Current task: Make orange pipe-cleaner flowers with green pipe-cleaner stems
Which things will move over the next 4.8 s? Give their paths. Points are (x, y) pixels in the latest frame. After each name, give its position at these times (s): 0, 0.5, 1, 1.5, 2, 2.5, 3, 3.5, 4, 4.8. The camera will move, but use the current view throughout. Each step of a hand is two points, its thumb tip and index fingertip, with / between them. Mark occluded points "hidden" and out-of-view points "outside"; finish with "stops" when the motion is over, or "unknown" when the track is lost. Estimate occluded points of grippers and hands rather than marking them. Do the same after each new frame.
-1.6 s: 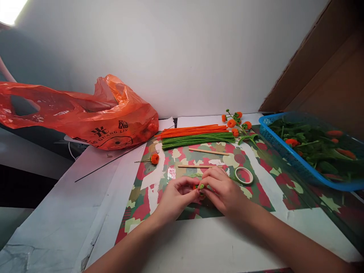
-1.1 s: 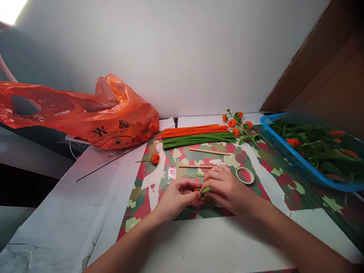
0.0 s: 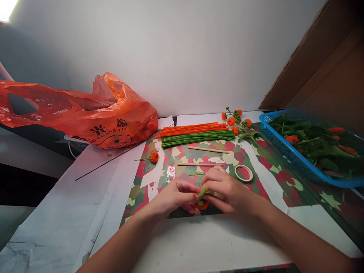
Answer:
orange pipe-cleaner flower with green stem: (202, 200) (201, 202) (202, 193) (200, 184) (197, 181) (199, 179) (198, 184) stops
left hand: (204, 199)/(206, 199) (203, 199)/(206, 200) (204, 191)/(201, 190) (204, 187)/(199, 185) (198, 180)/(194, 182) (197, 185)/(193, 180) (196, 183)/(194, 179) (194, 185)/(192, 183) (197, 187)/(200, 187) (194, 183)/(199, 177)
right hand: (206, 194)/(204, 200) (206, 196)/(202, 201) (206, 191)/(205, 195) (205, 187)/(202, 189) (204, 183)/(194, 178) (205, 182)/(206, 184) (205, 185)/(203, 191) (205, 185)/(201, 187) (204, 184)/(196, 183) (207, 183)/(199, 181)

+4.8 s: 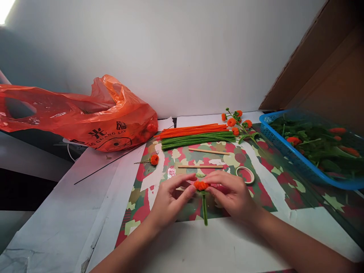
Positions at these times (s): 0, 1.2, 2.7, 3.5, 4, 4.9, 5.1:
orange pipe-cleaner flower with green stem: (201, 190) (202, 186) (196, 187) (201, 182) (200, 187) stops
left hand: (196, 186)/(200, 180) (198, 186)/(199, 180) (193, 191)/(195, 197) (194, 185)/(193, 174) (199, 190)/(201, 180) (198, 189)/(194, 184) (198, 189)/(194, 184)
right hand: (209, 186)/(200, 185) (207, 191)/(205, 182) (204, 193)/(194, 188) (204, 188)/(203, 178) (203, 192)/(199, 181) (206, 192)/(196, 185) (206, 192)/(197, 184)

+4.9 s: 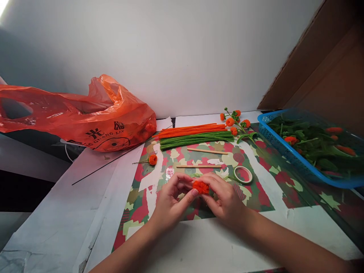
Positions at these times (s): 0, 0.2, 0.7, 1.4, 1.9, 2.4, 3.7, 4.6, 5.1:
roll of green floral tape: (243, 174) (243, 174) (243, 174) (243, 174) (243, 174) (243, 174) (243, 174) (239, 181) (225, 209)
left hand: (196, 189)/(192, 184) (196, 189)/(192, 184) (192, 182)/(190, 181) (197, 186)/(193, 184) (194, 188)/(198, 180) (197, 186)/(199, 185) (192, 183)/(194, 185) (199, 195)/(202, 194) (210, 210)/(209, 210)
right hand: (204, 191)/(194, 185) (204, 192)/(195, 184) (205, 187)/(199, 180) (199, 192)/(194, 184) (201, 190)/(195, 181) (203, 182)/(202, 189) (203, 179)/(198, 182) (239, 187)/(243, 193) (220, 211)/(222, 215)

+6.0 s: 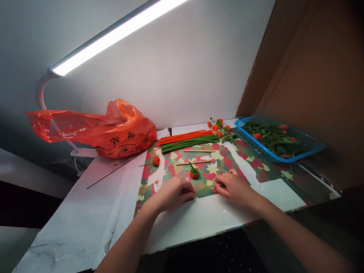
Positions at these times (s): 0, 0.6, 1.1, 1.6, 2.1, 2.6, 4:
roll of green floral tape: (218, 181) (219, 182) (219, 182) (220, 182) (219, 180) (221, 181) (228, 162)
left hand: (194, 195)/(194, 199) (206, 196)/(205, 186) (218, 189)/(213, 195) (211, 193)/(210, 202) (209, 190)/(206, 200) (223, 192)/(217, 195) (212, 185)/(216, 187)
right hand: (217, 183)/(222, 190) (217, 184)/(221, 192) (220, 185)/(222, 193) (222, 187)/(223, 193) (220, 182)/(223, 190) (224, 186)/(227, 195) (228, 169)/(225, 172)

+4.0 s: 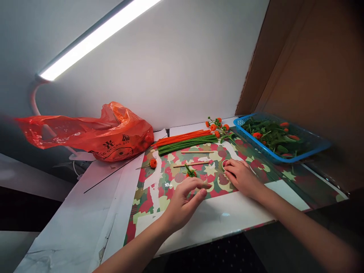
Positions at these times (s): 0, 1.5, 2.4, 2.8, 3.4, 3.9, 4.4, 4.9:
orange pipe-cleaner flower with green stem: (191, 173) (190, 173) (188, 174) (190, 176) (195, 182) (194, 180) (191, 177) (188, 178)
left hand: (206, 190)/(212, 191) (187, 174)/(191, 175) (186, 173)/(189, 176) (185, 175)/(189, 177) (190, 179)/(192, 182) (191, 180)/(196, 184) (189, 180)/(192, 183) (188, 180)/(192, 182)
right hand: (226, 171)/(223, 174) (192, 174)/(197, 180) (193, 170)/(193, 174) (189, 170)/(194, 184) (193, 174)/(200, 170) (195, 173)/(194, 171) (196, 173)/(193, 174) (196, 172)/(194, 174)

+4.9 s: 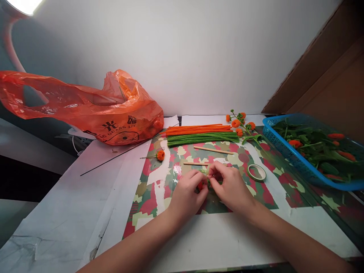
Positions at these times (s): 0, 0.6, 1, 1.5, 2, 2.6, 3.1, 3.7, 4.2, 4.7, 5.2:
orange pipe-cleaner flower with green stem: (203, 184) (203, 182) (206, 188) (207, 190) (204, 182) (204, 187) (206, 191) (204, 190) (204, 194) (205, 195) (202, 188)
left hand: (202, 184)/(207, 188) (203, 183)/(206, 185) (208, 183)/(209, 187) (215, 184)/(207, 189) (202, 179)/(203, 184) (207, 183)/(205, 187) (210, 186)/(205, 192) (207, 182)/(204, 190) (212, 186)/(205, 194) (208, 185)/(207, 195) (209, 187)/(205, 191)
right hand: (213, 177)/(211, 179) (212, 176)/(207, 178) (210, 175)/(202, 177) (214, 181)/(207, 179) (207, 178)/(210, 172) (208, 180)/(211, 187) (210, 183)/(214, 191) (205, 187)/(203, 181) (205, 185)/(211, 192) (207, 188)/(209, 190) (205, 183)/(209, 188)

